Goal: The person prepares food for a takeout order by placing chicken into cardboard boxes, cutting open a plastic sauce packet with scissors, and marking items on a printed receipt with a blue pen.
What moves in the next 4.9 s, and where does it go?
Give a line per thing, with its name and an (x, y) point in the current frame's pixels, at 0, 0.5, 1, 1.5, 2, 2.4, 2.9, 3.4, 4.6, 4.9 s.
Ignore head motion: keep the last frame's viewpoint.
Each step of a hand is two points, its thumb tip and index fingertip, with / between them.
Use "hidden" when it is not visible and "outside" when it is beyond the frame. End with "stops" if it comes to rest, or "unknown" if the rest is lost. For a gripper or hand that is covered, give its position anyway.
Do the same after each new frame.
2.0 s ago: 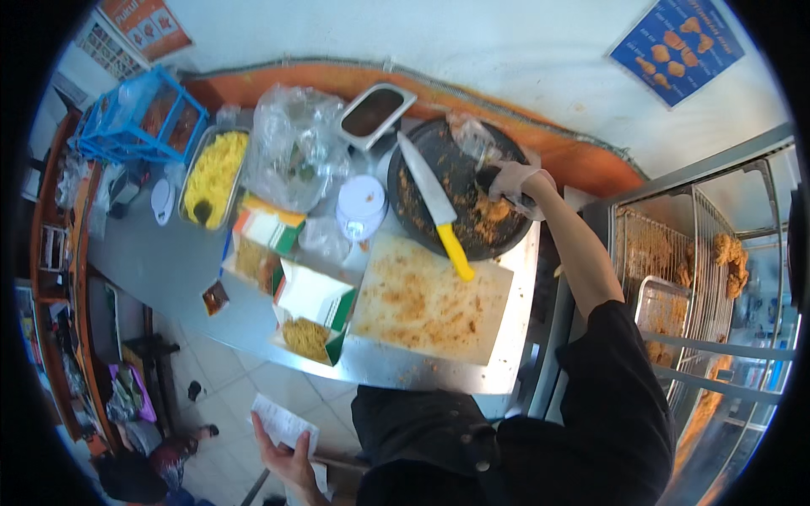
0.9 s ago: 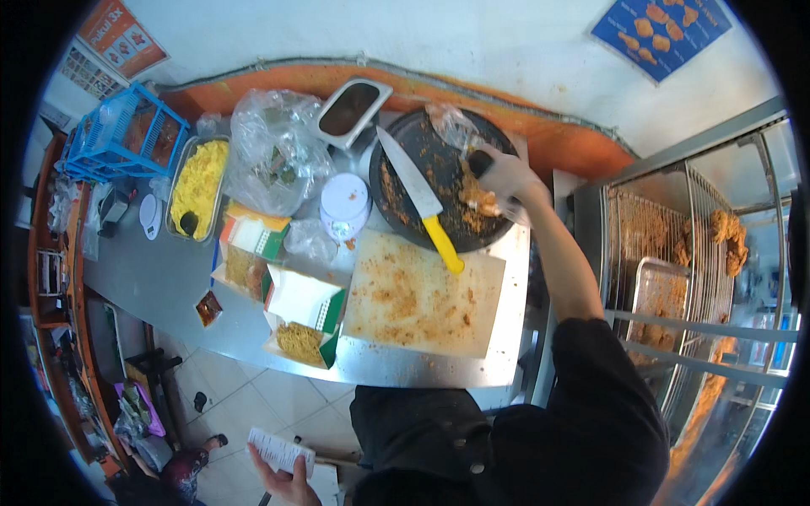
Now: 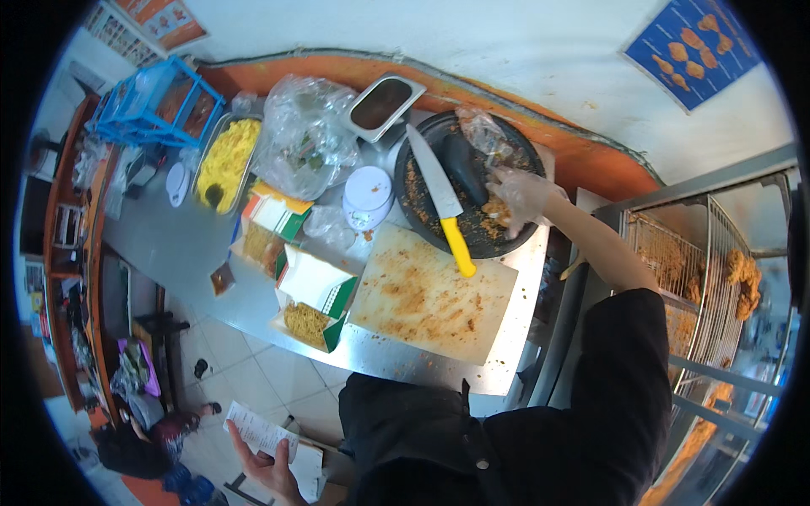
piece of fried chicken: (497, 202) (505, 216) (527, 199) (332, 305) (265, 313) (318, 320) (333, 330) hidden (333, 316) (333, 316)
printed paper receipt: (262, 433) (265, 420) (283, 374) (321, 345) (342, 371) (341, 347) (327, 365) (212, 406) (165, 388) (167, 381)
cardboard takeout box with noodles: (311, 302) (311, 302) (311, 302) (306, 302) (302, 313) (317, 294) (340, 287) stops
left hand: (284, 442)/(228, 418) (288, 433)/(230, 413) (302, 367)/(296, 365) (330, 332)/(335, 342) (315, 336)/(321, 348) (328, 337)/(336, 346) (330, 363)/(329, 356) (239, 424)/(194, 385) (186, 409)/(146, 359) (190, 405)/(146, 347)
right hand: (518, 230)/(492, 183) (503, 234)/(500, 208) (532, 184)/(525, 181) (356, 260)/(341, 268) (256, 287)/(261, 289) (305, 319)/(313, 313) (339, 331)/(342, 317) (257, 354)/(255, 331) (321, 327)/(320, 317) (376, 318)/(387, 306)

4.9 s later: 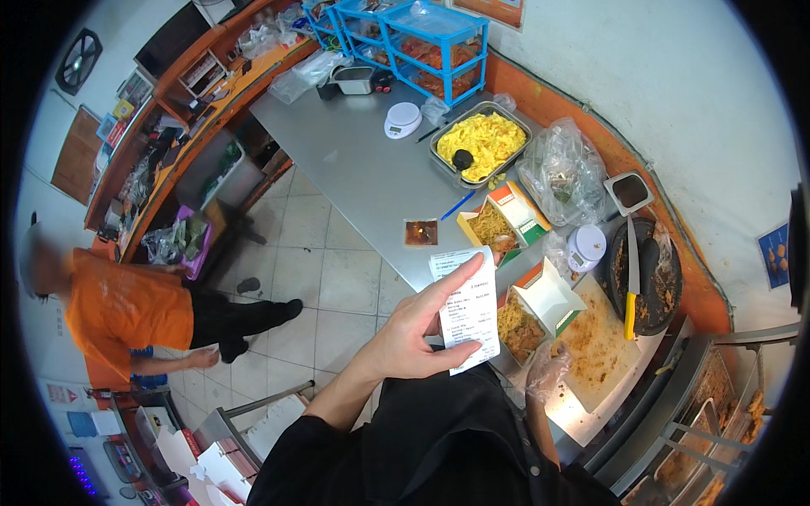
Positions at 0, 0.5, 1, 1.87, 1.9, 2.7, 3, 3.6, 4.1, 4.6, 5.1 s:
printed paper receipt: (467, 310) (513, 300) (485, 257) (366, 148) (364, 148) (358, 144) (358, 140) (350, 156) (302, 131) (313, 128) (316, 126)
left hand: (474, 349)/(476, 258) (515, 341)/(524, 252) (491, 300)/(494, 204) (357, 190)/(379, 123) (356, 189)/(378, 122) (350, 182)/(370, 120) (354, 177)/(366, 110) (352, 176)/(352, 123) (308, 159)/(303, 104) (314, 162)/(321, 105) (316, 160)/(326, 102)
right hand: (549, 347)/(561, 341) (553, 338)/(561, 331) (591, 348)/(587, 343) (559, 383)/(535, 374) (559, 382)/(535, 374) (562, 379)/(538, 371) stops

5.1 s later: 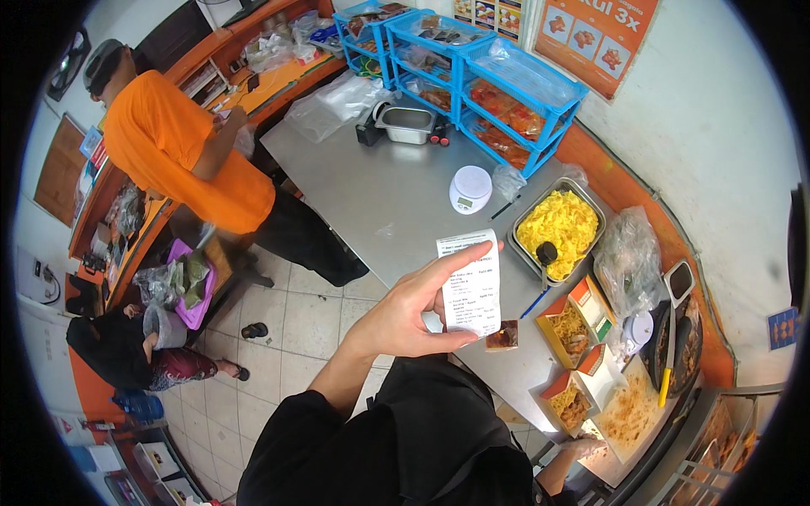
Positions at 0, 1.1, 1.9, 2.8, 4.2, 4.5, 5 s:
printed paper receipt: (470, 283) (486, 285) (480, 279) (471, 284) (505, 334) (444, 346) (466, 261)
left hand: (472, 337)/(488, 245) (484, 337)/(508, 248) (485, 340)/(500, 242) (476, 338)/(491, 245) (499, 368)/(530, 323) (440, 352)/(460, 320) (456, 252)/(447, 221)

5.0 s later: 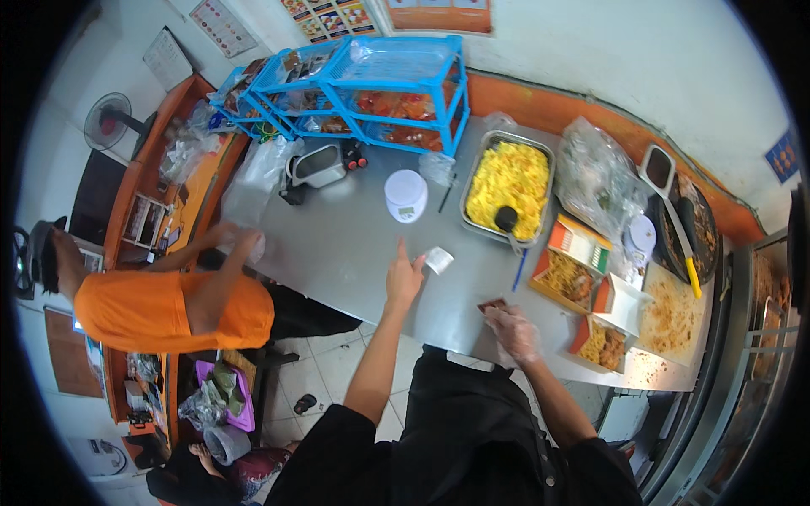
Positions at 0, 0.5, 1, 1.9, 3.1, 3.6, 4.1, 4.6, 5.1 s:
plastic packet of brown sauce: (494, 309) (361, 246) (323, 249) (394, 275) (458, 304) (458, 299) (353, 245) (350, 268) (458, 338)
red and black scissors: (354, 157) (354, 157) (362, 169) (404, 284) (481, 326) (489, 305) (496, 284) stops
left hand: (422, 263)/(399, 238) (359, 251)/(363, 241) (325, 255)/(325, 247) (394, 276)/(404, 274) (463, 304)/(469, 304) (460, 298)/(466, 295) (357, 250)/(358, 242) (354, 283)/(350, 273) (448, 329)/(461, 323)
right hand: (493, 324)/(492, 311) (377, 211)/(385, 213) (381, 180)/(386, 177) (402, 317)/(415, 300) (466, 345)/(481, 329) (473, 323)/(491, 295) (498, 299)/(500, 299) (423, 303)/(421, 303) (473, 319)/(466, 312)

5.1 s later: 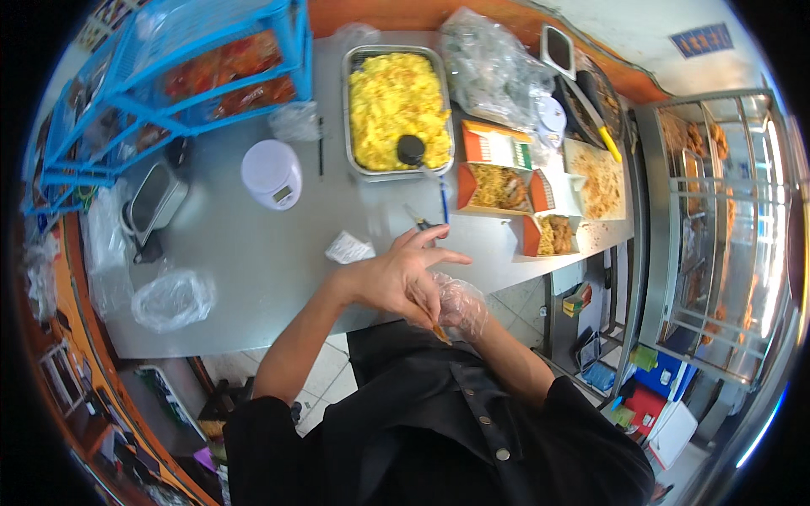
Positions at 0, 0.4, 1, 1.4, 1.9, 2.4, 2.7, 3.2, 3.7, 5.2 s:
plastic packet of brown sauce: (433, 323) (532, 234) (573, 199) (573, 200) (584, 208) (585, 206) (584, 208) (548, 207) (522, 194) (526, 197)
left hand: (427, 329)/(436, 314) (478, 226)/(469, 210) (489, 164)/(502, 162) (515, 165)/(522, 164) (502, 165)/(505, 163) (493, 163)/(507, 148) (497, 163)/(511, 158) (533, 214)/(525, 195) (527, 216)/(525, 210) (524, 209)/(525, 208)
right hand: (425, 285)/(410, 279) (535, 222)/(523, 214) (574, 193)/(565, 185) (575, 192)/(567, 186) (583, 200)/(579, 193) (585, 198)/(579, 191) (585, 200)/(579, 193) (558, 190)/(551, 184) (543, 187)/(541, 180) (534, 177)/(531, 188)

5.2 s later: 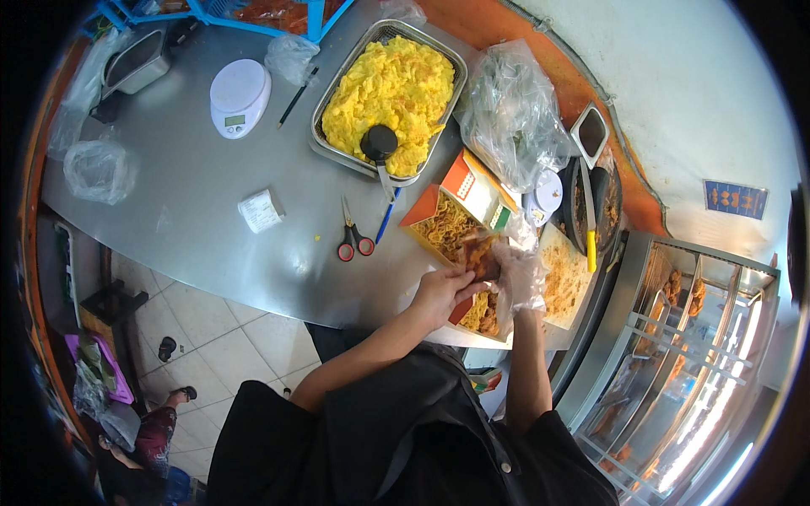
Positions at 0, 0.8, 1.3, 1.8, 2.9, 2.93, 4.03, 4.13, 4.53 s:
plastic packet of brown sauce: (478, 257) (469, 246) (468, 243) (477, 242) (466, 251) (466, 254) (492, 226) (513, 214) (513, 217)
left hand: (470, 268)/(473, 267) (456, 264)/(454, 262) (459, 247)/(461, 255) (470, 238)/(473, 251) (450, 236)/(453, 259) (450, 238)/(453, 262) (356, 261)/(351, 265) (336, 263)/(331, 264) (239, 285)/(241, 285)
right hand: (498, 240)/(489, 250) (469, 265)/(467, 260) (471, 242)/(467, 243) (482, 237)/(477, 242) (461, 236)/(462, 237) (460, 240)/(460, 238) (507, 238)/(507, 232) (527, 225)/(524, 225) (526, 229)/(528, 224)

